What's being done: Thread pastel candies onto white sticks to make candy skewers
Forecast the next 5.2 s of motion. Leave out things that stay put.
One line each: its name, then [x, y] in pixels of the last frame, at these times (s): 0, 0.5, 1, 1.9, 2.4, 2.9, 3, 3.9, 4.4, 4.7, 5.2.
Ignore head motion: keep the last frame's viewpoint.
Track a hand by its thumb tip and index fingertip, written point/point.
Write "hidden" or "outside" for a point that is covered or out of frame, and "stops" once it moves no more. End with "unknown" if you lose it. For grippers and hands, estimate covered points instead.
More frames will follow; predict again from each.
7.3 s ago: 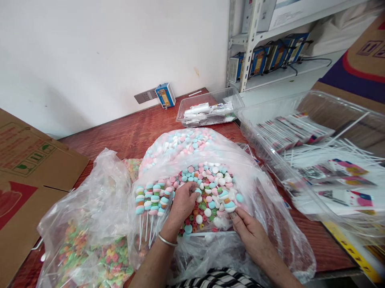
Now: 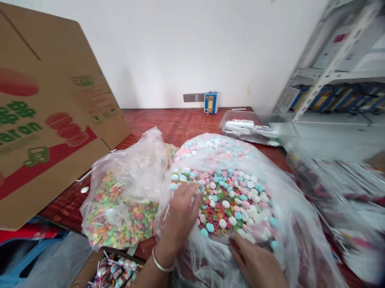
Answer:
white stick: hidden hidden hidden [239, 195] [245, 192] [248, 190] [248, 189] [236, 192] [225, 191] [227, 193] [229, 197]
blue and white macaron candy: hidden hidden hidden hidden hidden hidden hidden [225, 181] [217, 176] [219, 179] [226, 185]

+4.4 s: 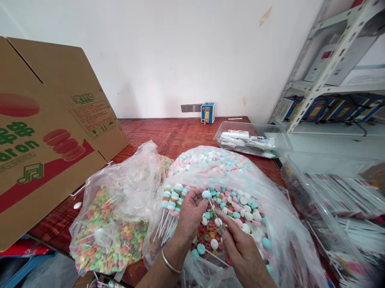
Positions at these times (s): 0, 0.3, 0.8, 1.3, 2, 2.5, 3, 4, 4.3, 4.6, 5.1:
white stick: [214, 210] [216, 212] [218, 217] [238, 215] [232, 219] [220, 231] [226, 223] [237, 219] [237, 217] [236, 217] [229, 219]
blue and white macaron candy: [206, 194] [210, 197] [216, 203] [236, 208] [229, 212] [217, 224] [224, 218] [236, 214] [235, 212] [234, 213] [228, 217]
left hand: [211, 197]/[208, 192] [212, 200]/[210, 196] [216, 209]/[218, 203] [208, 213]/[214, 213] [198, 219]/[203, 221] [191, 234]/[196, 235] [201, 219]/[204, 218] [210, 208]/[215, 207] [209, 211]/[214, 217] [210, 204]/[213, 206] [216, 199]/[215, 196]
right hand: [223, 227]/[214, 209] [222, 225]/[214, 210] [220, 219]/[216, 211] [239, 216]/[240, 217] [234, 222]/[232, 221] [222, 237]/[221, 234] [228, 227]/[226, 229] [236, 219]/[235, 224] [238, 218]/[236, 225] [238, 219]/[236, 225] [234, 223]/[230, 229]

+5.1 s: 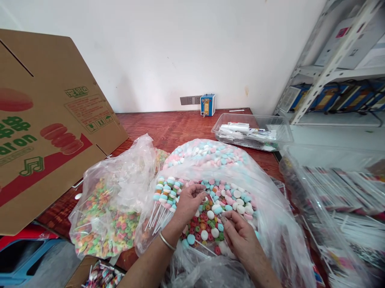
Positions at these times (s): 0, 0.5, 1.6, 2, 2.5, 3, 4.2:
white stick: [218, 212] [214, 213] [224, 209] [217, 212] [213, 216] [211, 217] [204, 218]
blue and white macaron candy: [217, 210] [213, 212] [223, 205] [215, 209] [212, 214] [210, 214] [202, 217]
green candy ring: hidden hidden hidden [203, 194] [203, 199] [202, 202] [190, 203]
left hand: [207, 192]/[206, 188] [207, 194]/[209, 193] [195, 198]/[199, 197] [204, 192]/[204, 195] [206, 196]/[204, 197] [205, 201]/[203, 201] [189, 202]/[188, 205]
right hand: [222, 216]/[219, 221] [217, 218]/[217, 224] [225, 214]/[225, 217] [219, 218]/[218, 222] [216, 219]/[217, 229] [213, 222]/[212, 230] [208, 226]/[211, 241]

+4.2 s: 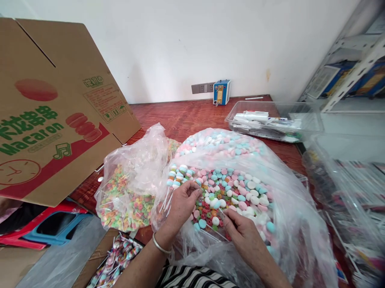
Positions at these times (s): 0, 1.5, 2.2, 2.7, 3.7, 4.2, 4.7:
white stick: [217, 206] [246, 198] [266, 197] [263, 197] [251, 197] [240, 200] [229, 204]
blue and white macaron candy: [215, 204] [245, 196] [265, 194] [262, 194] [250, 194] [239, 198] [228, 202]
green candy ring: [203, 190] [243, 190] [265, 186] [262, 186] [249, 188] [237, 191] [225, 195]
blue and white macaron candy: hidden hidden [232, 184] [225, 186] [229, 195] [218, 185] [205, 174]
left hand: [201, 189]/[201, 192] [213, 177]/[219, 178] [237, 184]/[235, 183] [225, 186]/[226, 184] [227, 199]/[229, 199] unknown
right hand: [221, 213]/[223, 227] [246, 202]/[244, 213] [264, 201]/[254, 203] [261, 201]/[253, 205] [249, 203]/[246, 211] unknown

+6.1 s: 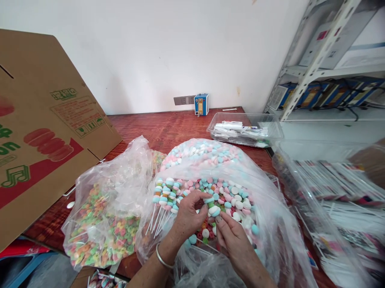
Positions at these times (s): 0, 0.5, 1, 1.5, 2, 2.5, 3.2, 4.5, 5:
white stick: [215, 213] [231, 207] [231, 211] [224, 216] [221, 218] [222, 218] [235, 211] [221, 213] [218, 216]
blue and white macaron candy: [214, 211] [230, 205] [229, 209] [223, 215] [221, 217] [221, 217] [234, 210] [221, 212] [218, 215]
green candy ring: [211, 206] [228, 199] [227, 202] [220, 209] [217, 212] [218, 211] [231, 203] [217, 206] hidden
blue and white macaron candy: [209, 200] [226, 193] [224, 196] [216, 203] [213, 206] [214, 205] [229, 197] [216, 201] [216, 207]
orange candy ring: hidden hidden hidden hidden hidden hidden hidden [214, 193] [228, 189]
left hand: [208, 206]/[213, 198] [197, 204]/[203, 206] [209, 209]/[209, 211] [208, 195]/[208, 196] [207, 198]/[205, 199] [207, 198]/[205, 197] [212, 198]/[215, 201] [216, 191]/[220, 192] [211, 198]/[218, 200]
right hand: [214, 215]/[212, 224] [232, 214]/[228, 221] [231, 216]/[228, 223] [226, 221]/[229, 233] [226, 224]/[227, 237] [226, 224]/[228, 237] [237, 217]/[231, 218] [226, 221]/[218, 223] [221, 218]/[217, 228]

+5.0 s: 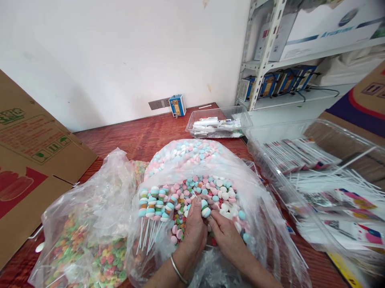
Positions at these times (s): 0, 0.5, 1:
white stick: [206, 213] [229, 193] [229, 194]
blue and white macaron candy: [206, 212] [229, 193] [229, 193]
blue and white macaron candy: [203, 204] [224, 183] [224, 184]
orange candy ring: [211, 184] [222, 178] [222, 179]
left hand: [197, 197]/[204, 197] [203, 194]/[207, 192] [205, 191]/[210, 189]
right hand: [209, 215]/[207, 225] [228, 197]/[226, 203] [229, 198]/[227, 205]

